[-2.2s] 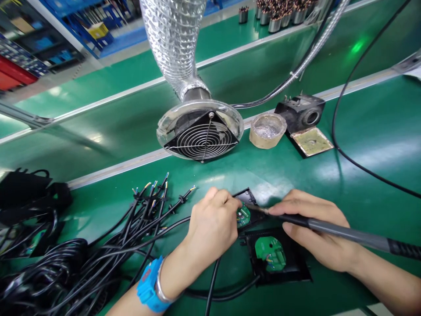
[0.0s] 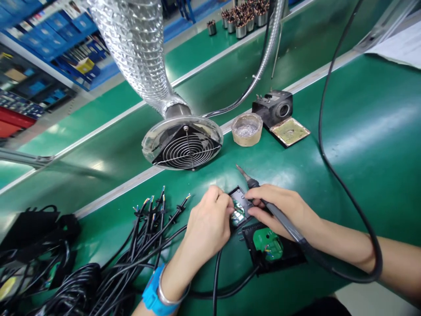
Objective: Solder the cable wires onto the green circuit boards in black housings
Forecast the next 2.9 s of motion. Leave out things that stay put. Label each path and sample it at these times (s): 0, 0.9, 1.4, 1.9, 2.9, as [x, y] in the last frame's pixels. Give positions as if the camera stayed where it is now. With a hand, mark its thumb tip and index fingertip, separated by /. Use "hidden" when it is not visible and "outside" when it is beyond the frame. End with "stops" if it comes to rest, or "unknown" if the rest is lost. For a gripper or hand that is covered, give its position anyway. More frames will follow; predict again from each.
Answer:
soldering iron: [276, 213] [316, 221] [295, 214] [293, 214] [318, 237]
black power cable: [216, 274] [218, 275] [221, 280] stops
right hand: [256, 207]/[247, 199] [281, 214]/[264, 193] [277, 214]/[262, 210] [277, 216]/[262, 210] [300, 222]/[283, 207]

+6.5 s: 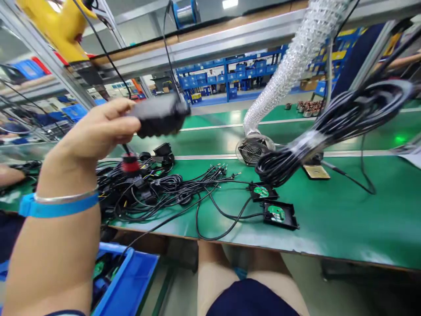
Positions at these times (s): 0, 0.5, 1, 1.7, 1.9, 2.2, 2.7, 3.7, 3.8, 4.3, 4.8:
soldering iron: [326, 164] [326, 164] [326, 164] [326, 164] [326, 164] [326, 164] [326, 164] [308, 175] [306, 176] [299, 180] [295, 181]
black housing with green circuit board: [263, 191] [263, 191] [263, 191] [263, 191] [263, 191] [263, 191] [263, 191] [264, 184] stops
coiled black cable with adapter box: [312, 143] [211, 189] [213, 175] [226, 172] [227, 171] [229, 170] [221, 173] [215, 174] stops
left hand: [122, 110]/[146, 115] [132, 127]/[124, 124] [151, 149]/[146, 156] [294, 195]/[286, 209] [294, 203]/[285, 217] [290, 192]/[280, 200] [273, 200]/[271, 205] [259, 177]/[256, 181] stops

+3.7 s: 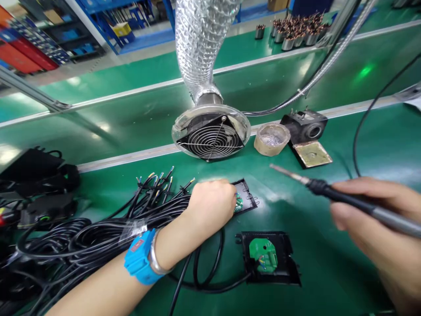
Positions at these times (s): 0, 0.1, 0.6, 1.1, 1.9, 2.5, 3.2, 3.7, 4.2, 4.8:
soldering iron: [335, 208] [334, 219] [311, 219] [303, 220] [311, 235] [334, 248] [330, 272] [326, 271] outside outside
coiled black cable with adapter box: [134, 231] [135, 230] [136, 226] [137, 226] [137, 227] [136, 227] [138, 236] [140, 260] [142, 246] [144, 242]
left hand: [231, 195]/[228, 201] [231, 195]/[227, 201] [228, 195]/[230, 197] [227, 195]/[229, 199] [227, 195]/[229, 200] [228, 195]/[230, 199] [226, 183]/[222, 185] [277, 258]/[277, 264] [263, 249]/[264, 251] [266, 251]/[264, 252]

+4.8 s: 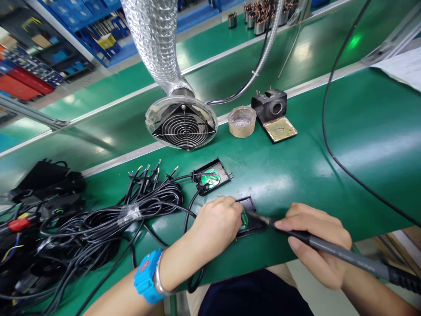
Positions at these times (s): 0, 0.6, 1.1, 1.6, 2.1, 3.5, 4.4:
soldering iron: [316, 242] [306, 240] [299, 252] [310, 255] [309, 256] [289, 238] [310, 248]
left hand: [237, 214]/[238, 217] [235, 214]/[237, 216] [235, 213]/[237, 216] [235, 213]/[237, 216] [237, 214]/[237, 215] [235, 227]/[241, 224] [234, 217]/[238, 218]
right hand: [297, 238]/[278, 229] [292, 240]/[274, 232] [289, 247]/[272, 244] [298, 250]/[280, 245] [293, 248]/[275, 241] [262, 233]/[260, 218] [281, 233]/[271, 218]

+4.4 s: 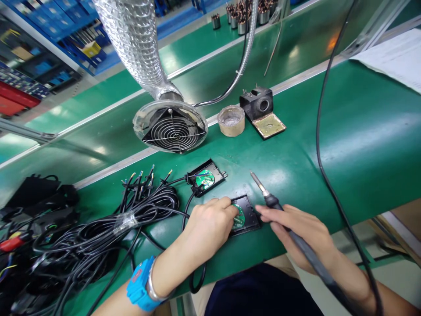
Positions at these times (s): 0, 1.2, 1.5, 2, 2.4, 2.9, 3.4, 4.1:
soldering iron: [294, 237] [303, 264] [300, 278] [328, 245] [279, 139] [279, 107] [278, 114] [278, 114]
black housing with green circuit board: [243, 215] [241, 215] [241, 215] [241, 215] [241, 215] [241, 215] [241, 215] [248, 229]
coiled black cable with adapter box: [124, 222] [124, 223] [124, 223] [122, 224] [118, 229] [109, 232] [99, 241] [108, 237]
left hand: [230, 215]/[234, 216] [230, 216]/[236, 215] [229, 216]/[236, 215] [229, 216]/[236, 217] [228, 217]/[235, 219] [230, 218]/[236, 216] [166, 284]/[186, 254] [216, 265]/[212, 225]
right hand: [275, 226]/[264, 213] [287, 250]/[266, 240] [291, 263]/[266, 254] [306, 225]/[288, 212] [268, 132]/[261, 120] [264, 110]/[266, 105] [252, 200]/[241, 191] [241, 198]/[249, 192]

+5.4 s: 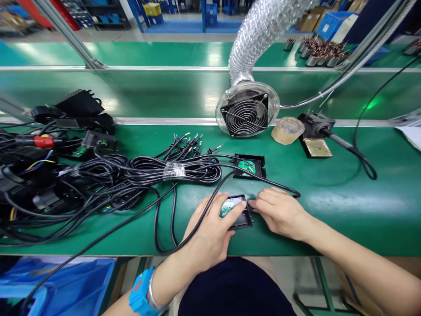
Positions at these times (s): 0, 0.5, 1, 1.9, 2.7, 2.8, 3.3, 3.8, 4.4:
black housing with green circuit board: [236, 212] [234, 212] [229, 212] [225, 212] [216, 213] [216, 213] [214, 212] [221, 215] [229, 213]
left hand: [228, 229]/[243, 204] [230, 227]/[241, 206] [246, 239]/[249, 211] [217, 216]/[215, 219] [227, 220]/[217, 219] [222, 218]/[216, 219] [212, 219]/[214, 212] [215, 218]/[218, 199] [213, 212]/[223, 197]
right hand: [258, 205]/[253, 209] [259, 210]/[252, 211] [258, 206]/[249, 206] [230, 217]/[222, 216] [222, 217]/[222, 218] [223, 217]/[223, 220] [222, 217]/[222, 220] [223, 215]/[221, 218] [225, 214]/[221, 214]

